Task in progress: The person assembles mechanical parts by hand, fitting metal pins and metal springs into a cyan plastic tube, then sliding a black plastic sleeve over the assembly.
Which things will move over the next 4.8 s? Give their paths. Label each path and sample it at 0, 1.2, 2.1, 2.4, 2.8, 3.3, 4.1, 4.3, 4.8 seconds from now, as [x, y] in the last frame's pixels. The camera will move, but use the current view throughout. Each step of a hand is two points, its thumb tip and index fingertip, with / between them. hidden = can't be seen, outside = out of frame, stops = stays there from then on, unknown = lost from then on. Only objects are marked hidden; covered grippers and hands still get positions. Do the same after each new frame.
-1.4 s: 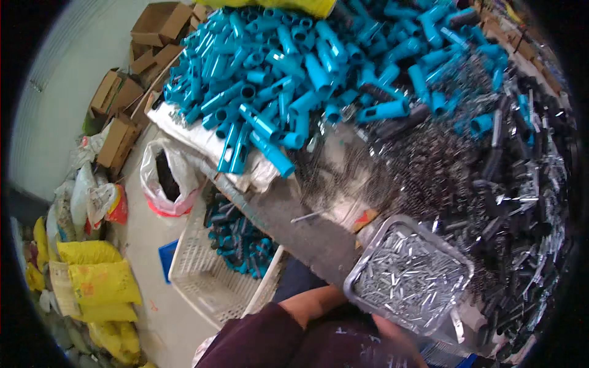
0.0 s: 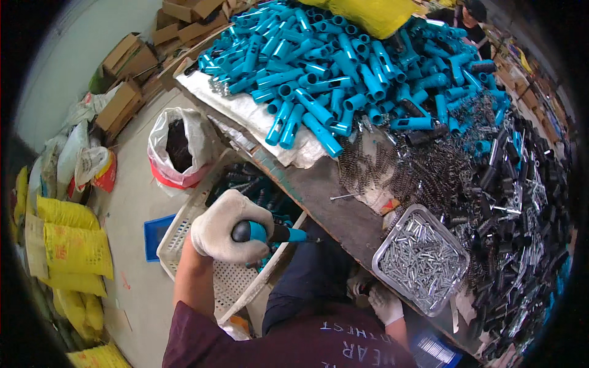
silver metal rod: hidden hidden hidden hidden hidden hidden hidden [538, 235] [503, 253]
left hand: [268, 250]/[268, 237] [331, 279]/[330, 272] [377, 201]/[386, 211] [355, 205]/[361, 210] [359, 206]/[364, 212] [353, 203]/[360, 210] [352, 205]/[359, 195] [358, 204]/[364, 195] [429, 219]/[422, 231]
right hand: [389, 286]/[381, 280] [501, 264]/[500, 271] [522, 279]/[523, 281] [519, 243]/[521, 255] [515, 208]/[522, 207] [511, 251]/[517, 244] [518, 240]/[518, 237] [538, 232]/[539, 233] [432, 279]/[436, 261]

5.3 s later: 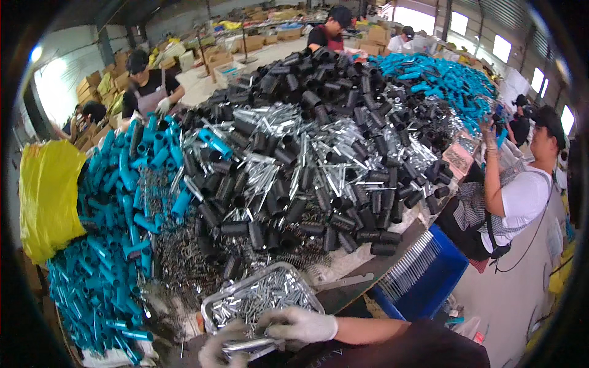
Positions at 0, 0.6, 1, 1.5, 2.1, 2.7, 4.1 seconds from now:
silver metal rod: [247, 346] [214, 325] [250, 333] hidden hidden hidden [253, 337]
metal coil spring: hidden hidden [289, 292] hidden hidden hidden [243, 349]
flat metal strip: hidden hidden hidden hidden hidden [414, 270] [273, 302]
left hand: [243, 346]/[239, 332] [220, 333]/[224, 335] [243, 341]/[240, 335] [294, 353]/[289, 334] [168, 339]/[164, 329] [185, 349]/[176, 334] [248, 344]/[251, 345]
right hand: [267, 331]/[257, 329] [309, 243]/[320, 236] [293, 299]/[285, 285] [300, 344]/[289, 338] [396, 286]/[398, 285] [412, 268]/[414, 267] [276, 295]/[272, 295]

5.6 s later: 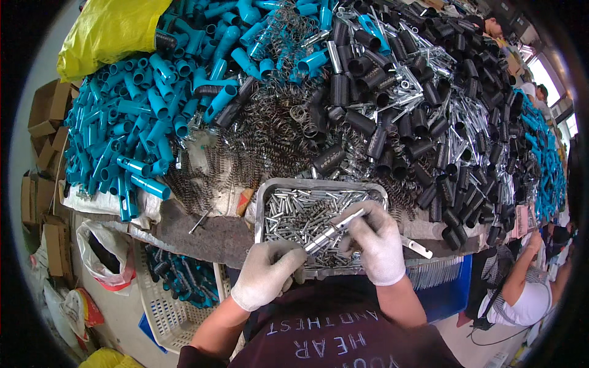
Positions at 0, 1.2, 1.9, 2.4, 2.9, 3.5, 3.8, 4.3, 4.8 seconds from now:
left hand: [300, 253]/[302, 269] [219, 226]/[225, 220] [199, 210]/[209, 205] [194, 205]/[203, 205] [190, 205]/[196, 200] [193, 204]/[200, 202] [192, 205]/[198, 202] [189, 205]/[194, 198] [190, 207]/[194, 197]
right hand: [352, 220]/[346, 216] [505, 253]/[513, 243] [404, 327]/[404, 336] [405, 326]/[403, 340] [400, 327]/[400, 344] stops

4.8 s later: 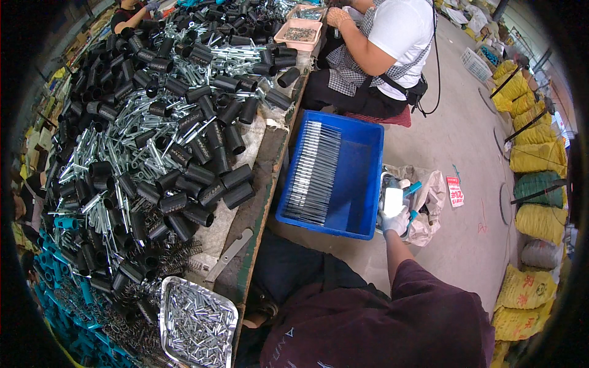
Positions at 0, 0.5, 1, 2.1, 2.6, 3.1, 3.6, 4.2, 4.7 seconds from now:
silver metal rod: hidden hidden hidden [193, 358] [193, 365] [211, 357] hidden hidden hidden
flat metal strip: hidden hidden hidden [185, 352] [181, 356] [202, 343] hidden hidden hidden
slotted cyan plastic tube: hidden hidden hidden [138, 362] [151, 353] [200, 297] [216, 333] [213, 345] [198, 350]
left hand: outside outside outside/[197, 366] [197, 365]/[205, 358] outside outside/[224, 367] [210, 360]/[223, 354] [223, 358]/[218, 340] [209, 361]/[205, 348]
right hand: [381, 210]/[403, 209] [381, 210]/[405, 209] [407, 194]/[410, 189] [146, 367]/[133, 356] [144, 358]/[154, 350] [194, 292]/[184, 279] [205, 317]/[212, 312] [198, 331]/[200, 328] [199, 333]/[197, 328]

